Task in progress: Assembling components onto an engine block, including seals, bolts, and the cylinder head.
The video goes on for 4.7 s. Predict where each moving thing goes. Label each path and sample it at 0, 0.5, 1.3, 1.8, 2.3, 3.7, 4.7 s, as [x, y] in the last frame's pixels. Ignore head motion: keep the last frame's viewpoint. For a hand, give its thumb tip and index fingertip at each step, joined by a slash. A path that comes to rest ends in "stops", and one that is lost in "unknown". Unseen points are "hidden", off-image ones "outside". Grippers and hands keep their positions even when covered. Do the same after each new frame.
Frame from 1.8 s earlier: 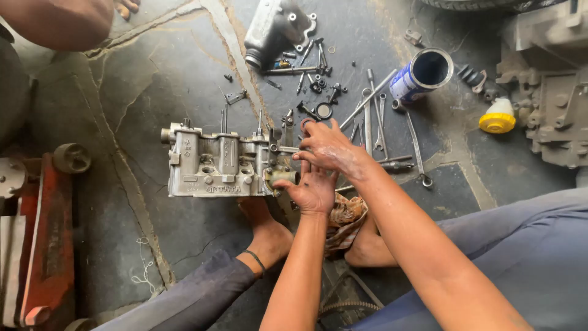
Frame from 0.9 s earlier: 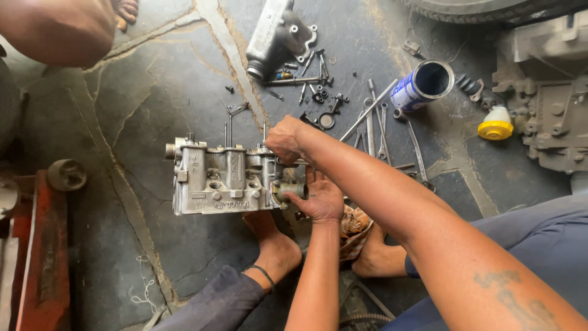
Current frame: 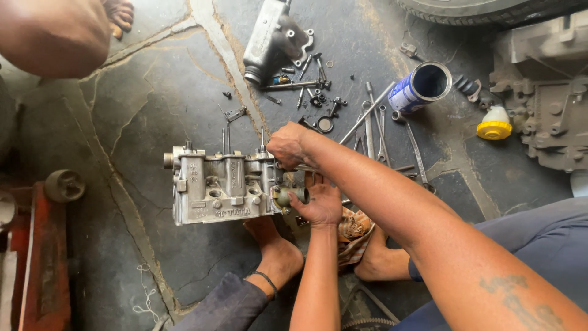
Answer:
aluminium cylinder head: [231, 186] [230, 184] [231, 185] [229, 186] [225, 175] [226, 174] [213, 176]
left hand: [286, 194]/[305, 161] [282, 195]/[308, 159] [285, 194]/[307, 161] [282, 192]/[306, 172] [278, 192]/[305, 177] [281, 200]/[299, 175] [300, 181]/[301, 175]
right hand: [289, 161]/[290, 155] [289, 161]/[289, 153] [289, 162]/[288, 153] [287, 162]/[282, 154] [281, 164]/[283, 154] [298, 183]/[295, 177] [277, 180]/[255, 150]

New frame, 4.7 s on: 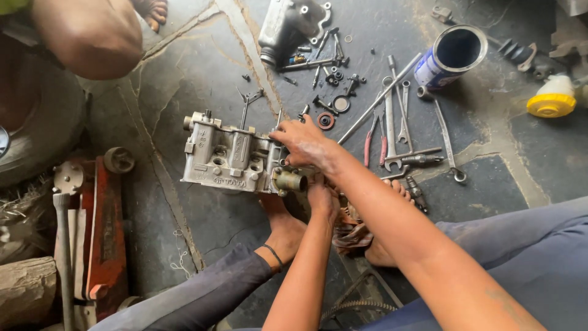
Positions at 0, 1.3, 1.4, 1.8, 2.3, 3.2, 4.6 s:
aluminium cylinder head: [237, 158] [247, 157] [248, 156] [248, 157] [235, 146] [240, 161] [240, 161]
orange checked rag: [351, 228] [351, 228] [351, 228] [351, 228] [351, 228] [351, 228] [366, 242]
small combination spanner: hidden [318, 169] [319, 169] [318, 176] [300, 171] [337, 160] [379, 177]
left hand: [318, 168]/[320, 163] [284, 178]/[321, 155] [285, 179]/[317, 157] [282, 179]/[318, 170] [267, 173]/[303, 186] [345, 198]/[339, 178] [352, 255]/[345, 241]
right hand: [291, 164]/[271, 136] [296, 165]/[286, 137] [296, 165]/[286, 137] [298, 169]/[279, 131] [284, 163]/[267, 110] [335, 175]/[332, 170] [342, 233]/[348, 219]

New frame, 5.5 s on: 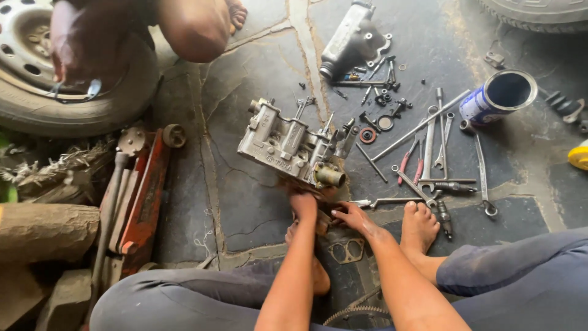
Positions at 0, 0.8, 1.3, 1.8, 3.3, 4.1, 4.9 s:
orange checked rag: [308, 204] [275, 220] [287, 207] stops
left hand: [302, 192]/[297, 187] [279, 205]/[268, 195] unknown
right hand: [331, 212]/[331, 207] [347, 189]/[341, 193] [379, 178]/[373, 179] [380, 175]/[374, 175] [378, 125]/[364, 125] [367, 103]/[354, 104] [342, 98]/[324, 111]

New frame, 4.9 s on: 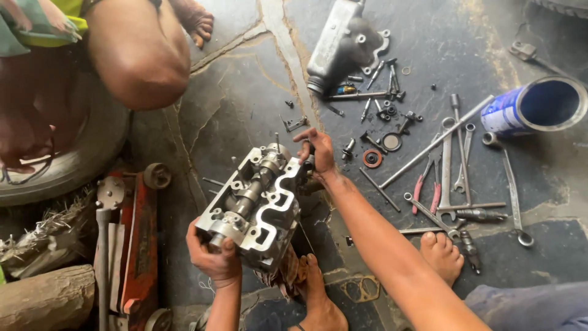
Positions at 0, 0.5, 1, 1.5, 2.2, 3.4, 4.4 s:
aluminium cylinder head: [257, 204] [271, 200] [284, 199] [303, 205] [317, 192] [305, 209] [318, 203]
orange checked rag: [283, 272] [283, 272] [283, 272] [283, 272] [283, 272] [283, 272] [262, 241]
left hand: [227, 241]/[200, 220] [257, 222]/[217, 205] [289, 225]/[233, 204] [331, 262]/[277, 230] [271, 239]/[244, 224] [236, 234]/[257, 212] [264, 237]/[251, 232]
right hand: [314, 129]/[295, 141] [330, 131]/[314, 139] [341, 137]/[329, 118] [377, 159]/[366, 145] [386, 177]/[383, 180] [363, 203]/[352, 212] [427, 172]/[413, 168]

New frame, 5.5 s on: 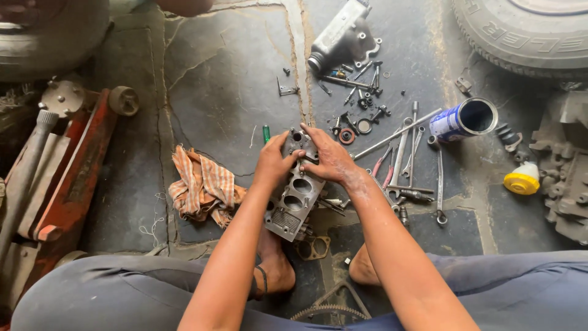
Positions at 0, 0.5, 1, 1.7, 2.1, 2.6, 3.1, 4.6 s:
aluminium cylinder head: [296, 188] [295, 187] [295, 187] [302, 157] [300, 155] [302, 156] [300, 192] [285, 198]
orange checked rag: [204, 187] [202, 190] [274, 213] [311, 213] [298, 216] [296, 218] [276, 211] [86, 272]
left hand: [303, 153]/[287, 132] [220, 178]/[195, 157] [270, 177]/[269, 169] [301, 173]/[306, 182] [303, 210]/[284, 192] [304, 172]/[304, 180] [246, 195]/[258, 182] [46, 261]/[96, 226]
right hand: [301, 172]/[303, 125] [346, 145]/[363, 116] [346, 144]/[350, 129] [322, 167]/[323, 147] [317, 166]/[320, 145] [317, 164]/[321, 141] [315, 167]/[322, 143] outside/[164, 303]

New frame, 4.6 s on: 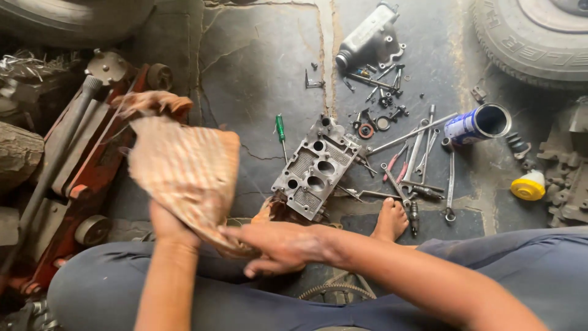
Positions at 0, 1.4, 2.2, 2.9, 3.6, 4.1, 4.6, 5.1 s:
orange checked rag: [184, 175] [261, 149] [287, 197] [279, 207] [287, 187] [298, 186] [280, 183] [311, 207]
left hand: [142, 169]/[173, 154] [300, 205]/[290, 188] [275, 232]/[290, 208] [280, 220]/[282, 205] [341, 214]/[315, 181] [356, 201]/[335, 184] [321, 191]/[314, 190] [308, 248]/[323, 238]
right hand: [252, 267]/[226, 226] [416, 287]/[395, 274] [436, 295]/[421, 282] [438, 262]/[406, 250] [426, 282]/[412, 268] [418, 280]/[406, 270] [415, 264]/[408, 257] [427, 259]/[415, 248]

